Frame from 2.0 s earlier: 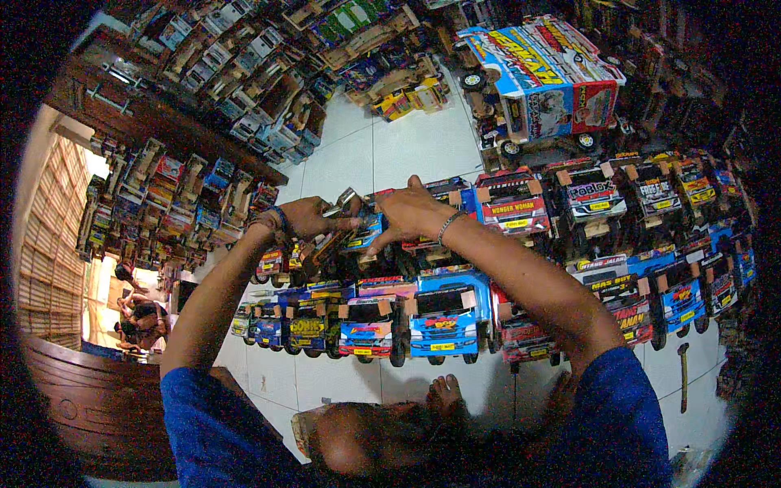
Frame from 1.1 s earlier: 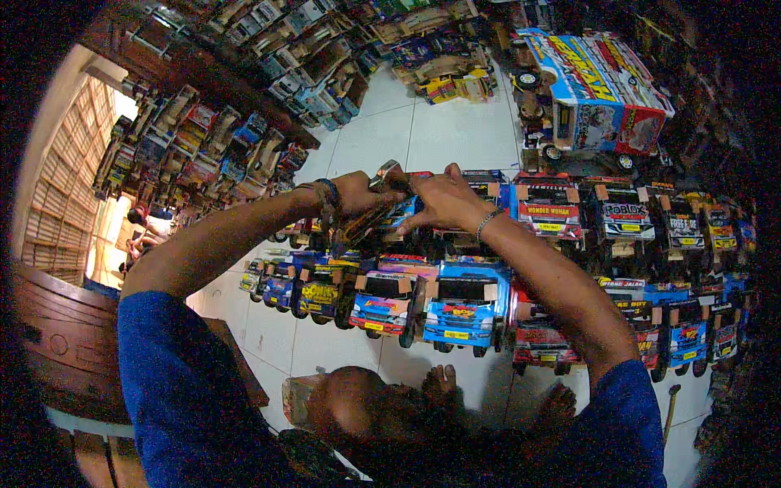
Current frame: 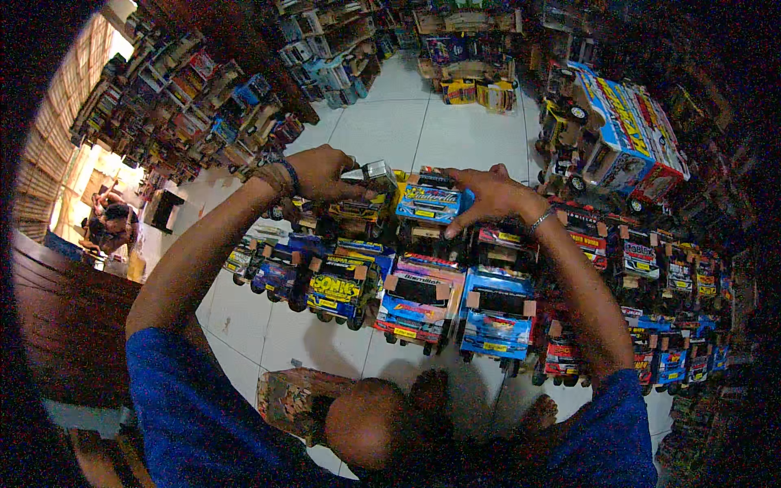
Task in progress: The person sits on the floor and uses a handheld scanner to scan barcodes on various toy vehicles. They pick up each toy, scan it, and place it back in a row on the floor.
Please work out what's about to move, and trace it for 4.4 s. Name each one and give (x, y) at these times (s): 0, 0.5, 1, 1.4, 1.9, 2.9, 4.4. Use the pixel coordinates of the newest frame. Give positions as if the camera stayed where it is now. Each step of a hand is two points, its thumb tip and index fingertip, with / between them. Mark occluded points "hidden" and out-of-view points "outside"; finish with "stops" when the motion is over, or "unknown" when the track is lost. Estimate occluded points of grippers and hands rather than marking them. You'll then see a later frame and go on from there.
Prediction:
left hand: (371, 198)/(347, 182) (382, 202)/(362, 177) (382, 205)/(357, 181) stops
right hand: (449, 243)/(441, 172) (410, 239)/(419, 181) (404, 238)/(411, 184) (403, 236)/(408, 186) (402, 237)/(406, 184) (400, 239)/(404, 186) (405, 243)/(411, 184)

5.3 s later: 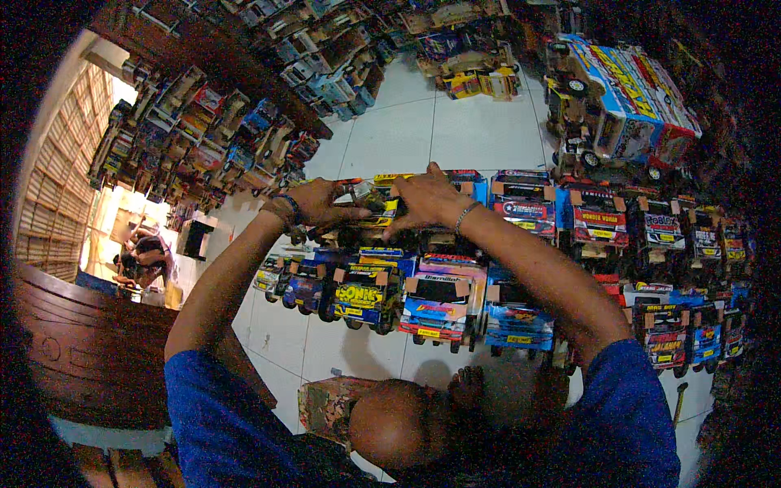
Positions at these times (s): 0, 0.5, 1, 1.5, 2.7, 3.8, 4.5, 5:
metal staple gun: (353, 199) (352, 200) (350, 202) (352, 204) (357, 199) (332, 199) stops
left hand: (369, 217)/(358, 191) (370, 214)/(341, 202) (370, 213)/(351, 202) (371, 212)/(361, 205) (369, 216)/(354, 200) (338, 217)/(329, 200) (343, 216)/(327, 202) (337, 215)/(331, 198)
right hand: (388, 243)/(402, 189) (387, 242)/(399, 184) (386, 240)/(397, 184) (385, 240)/(395, 185) (388, 238)/(398, 187) (356, 239)/(357, 186) stops

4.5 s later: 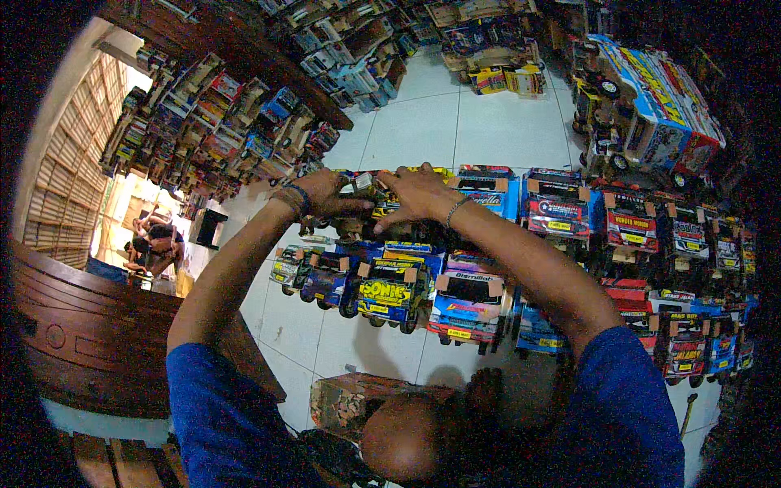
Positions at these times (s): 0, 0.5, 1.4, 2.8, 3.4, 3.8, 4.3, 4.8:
metal staple gun: (359, 187) (358, 186) (329, 248) (371, 287) (372, 283) (379, 283) (349, 281) (341, 278)
left hand: (369, 208)/(351, 193) (361, 207)/(355, 189) (336, 268)/(327, 247) (386, 308)/(358, 285) (393, 304)/(372, 305) (399, 303)/(368, 289) (354, 309)/(339, 289) (343, 303)/(327, 277)
right hand: (379, 235)/(382, 177) (378, 235)/(382, 176) (402, 262)/(406, 231) (408, 331)/(418, 270) (411, 325)/(417, 269) (413, 323)/(417, 265) (401, 328)/(399, 250) (377, 322)/(373, 249)

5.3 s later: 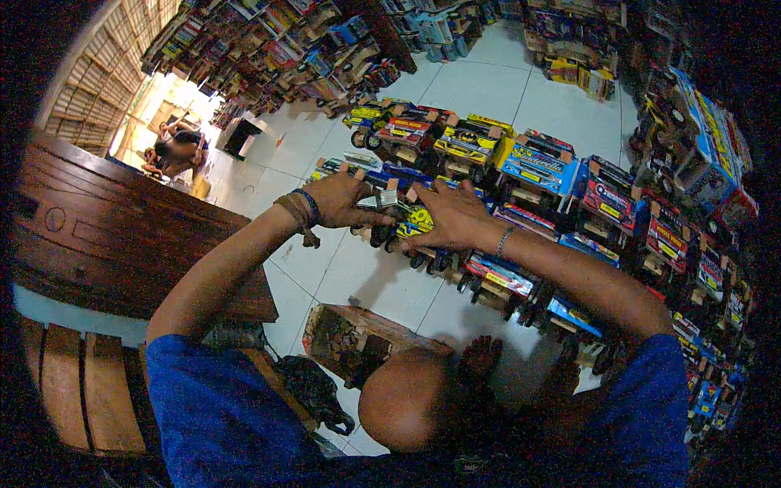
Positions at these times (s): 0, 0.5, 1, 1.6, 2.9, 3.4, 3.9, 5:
metal staple gun: (383, 200) (380, 200) (384, 203) (348, 191) (355, 191) (360, 188) (331, 183) (331, 179)
small dark blue toy truck: (386, 183) (386, 183) (386, 183) (374, 204) (381, 202) (380, 203) (370, 198) (360, 195)
left hand: (383, 226)/(369, 194) (380, 224)/(364, 201) (389, 226)/(365, 208) (351, 213)/(339, 197) (366, 208)/(356, 192) (372, 207)/(361, 190) (338, 203)/(320, 195) (338, 198)/(320, 195)
right hand: (406, 252)/(416, 190) (403, 252)/(417, 191) (406, 254)/(415, 191) (381, 239)/(401, 169) (380, 231)/(400, 197) (378, 229)/(400, 195) (375, 232)/(392, 169) (352, 230)/(365, 176)

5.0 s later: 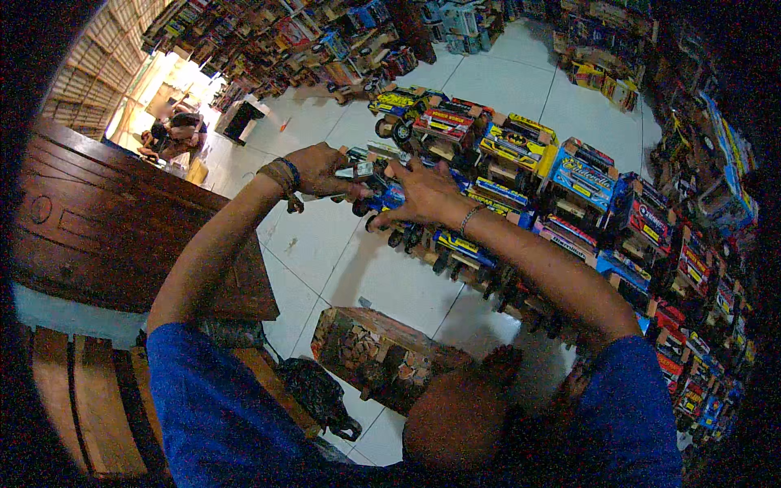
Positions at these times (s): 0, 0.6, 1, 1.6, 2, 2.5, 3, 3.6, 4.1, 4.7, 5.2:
metal staple gun: (356, 172) (357, 174) (358, 175) (325, 177) (308, 215) (348, 246) (344, 252) (489, 232) (543, 254) stops
small dark blue toy truck: (392, 193) (392, 194) (391, 193) (386, 194) (417, 185) stops
left hand: (365, 195)/(341, 189) (367, 191)/(344, 189) (365, 195)/(341, 182) (334, 196)/(319, 184) (312, 231)/(289, 225) (340, 271)/(325, 244) (348, 283)/(336, 238) (480, 266)/(461, 232) (549, 292)/(514, 265) (548, 291)/(502, 262) (547, 291)/(505, 260)
right hand: (378, 231)/(393, 170) (376, 229)/(393, 167) (378, 229)/(392, 169) (381, 230)/(394, 166) (403, 136)/(423, 107) outside/(630, 447) unknown

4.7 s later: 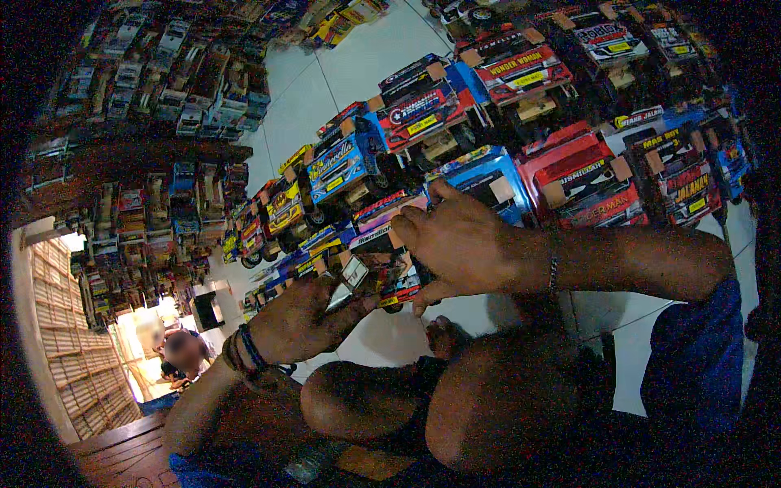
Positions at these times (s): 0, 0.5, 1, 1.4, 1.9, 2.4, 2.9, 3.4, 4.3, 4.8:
metal staple gun: (353, 279) (353, 277) (362, 275) (375, 272) (358, 282) (358, 275) (359, 275) (336, 285) (323, 290) (326, 285)
left hand: (371, 304)/(338, 307) (372, 303)/(340, 302) (391, 295)/(366, 291) (404, 295)/(358, 282) (393, 300)/(365, 284) (394, 296)/(370, 282) (392, 289)/(361, 285) (359, 308)/(338, 287) (338, 307)/(327, 278) (340, 301)/(332, 282)
right hand: (422, 300)/(412, 228) (421, 300)/(411, 233) (421, 295)/(411, 231) (425, 301)/(413, 233) (420, 298)/(412, 226) (417, 297)/(411, 230) (420, 295)/(410, 231) (429, 304)/(394, 208) (388, 318)/(353, 243) (387, 315)/(354, 242)

